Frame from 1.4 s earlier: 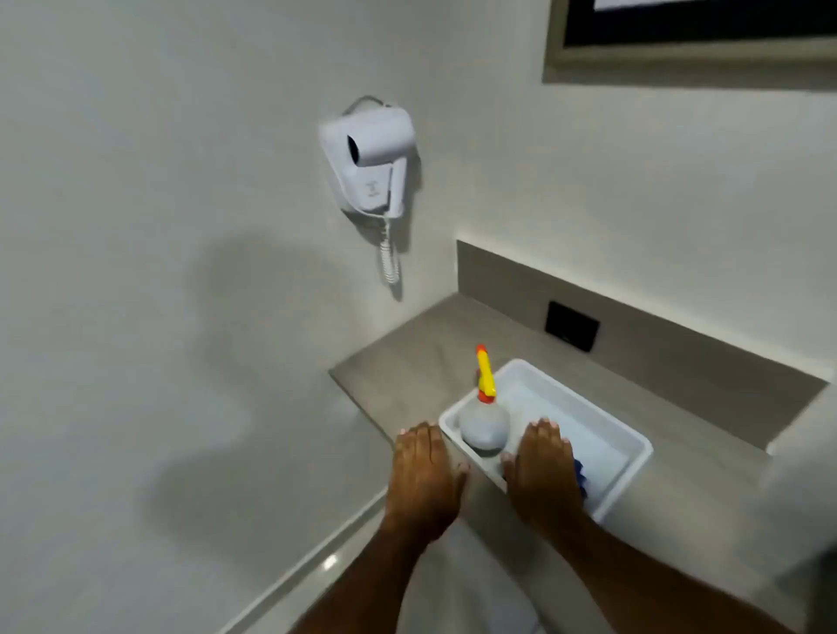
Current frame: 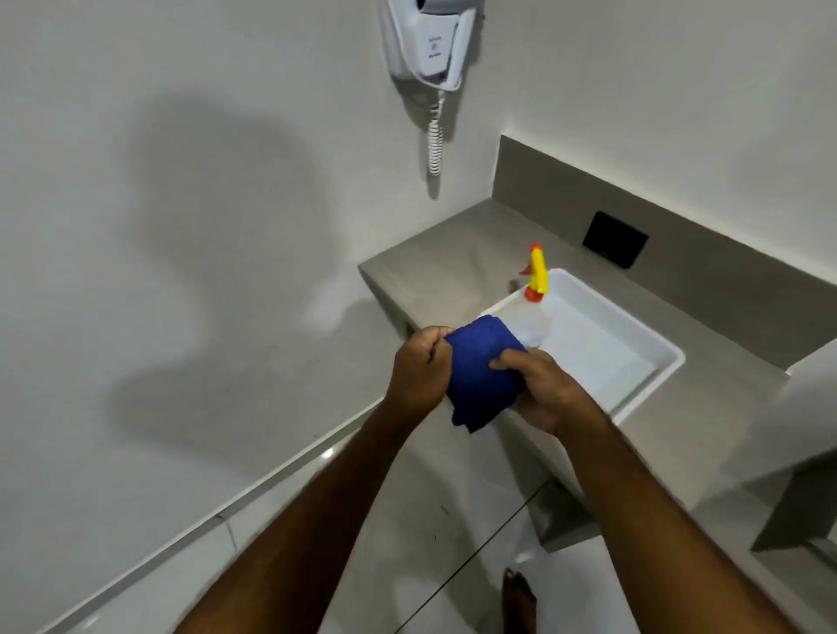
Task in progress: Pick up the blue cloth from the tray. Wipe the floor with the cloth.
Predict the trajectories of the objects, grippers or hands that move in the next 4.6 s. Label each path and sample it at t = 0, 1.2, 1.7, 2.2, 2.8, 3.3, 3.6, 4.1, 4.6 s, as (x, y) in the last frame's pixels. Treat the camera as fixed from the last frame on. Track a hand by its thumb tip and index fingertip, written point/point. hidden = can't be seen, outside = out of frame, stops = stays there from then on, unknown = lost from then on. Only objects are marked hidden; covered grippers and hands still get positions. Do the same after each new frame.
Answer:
blue cloth: (481, 370) (446, 540) (445, 543) (454, 538) (437, 529) (420, 545) (386, 515) (379, 498) (424, 534)
left hand: (440, 342)/(460, 341) (396, 595)/(365, 557) (398, 583)/(365, 541) (397, 584)/(363, 542) (397, 584)/(362, 542) (397, 586)/(363, 541) (397, 586)/(362, 542) (391, 566)/(358, 520) (392, 566)/(358, 520)
right hand: (488, 366)/(483, 350) (450, 553)/(452, 534) (437, 559)/(446, 534) (449, 559)/(455, 527) (435, 543)/(433, 519) (432, 562)/(411, 545) (388, 533)/(375, 512) (379, 515)/(368, 494) (425, 563)/(416, 532)

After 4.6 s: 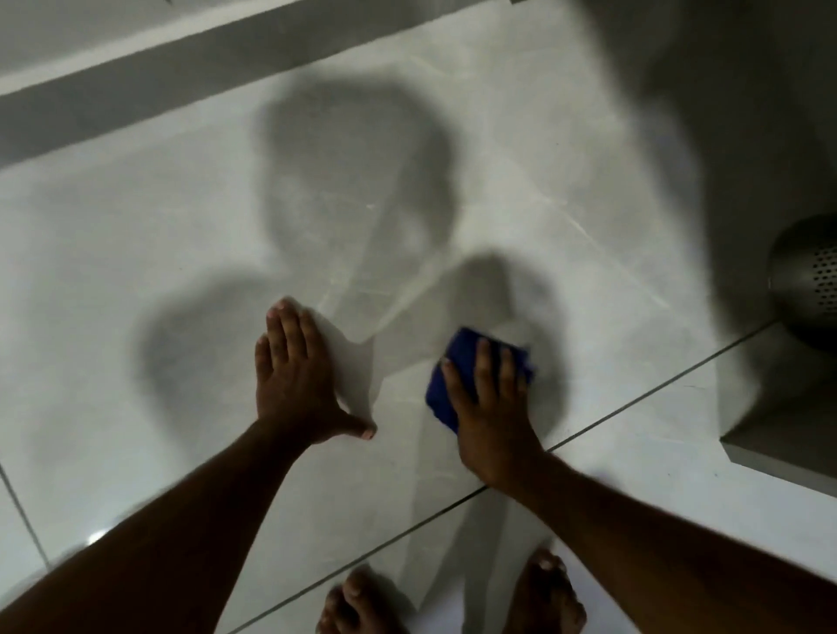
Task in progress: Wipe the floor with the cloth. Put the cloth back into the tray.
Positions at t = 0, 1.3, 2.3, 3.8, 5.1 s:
blue cloth: (476, 379) (432, 373) (572, 370) hidden hidden
left hand: (381, 438)/(298, 306) (383, 451)/(315, 356) (385, 446)/(311, 352) unknown
right hand: (459, 433)/(448, 363) (420, 410)/(402, 351) (542, 391)/(572, 341) unknown

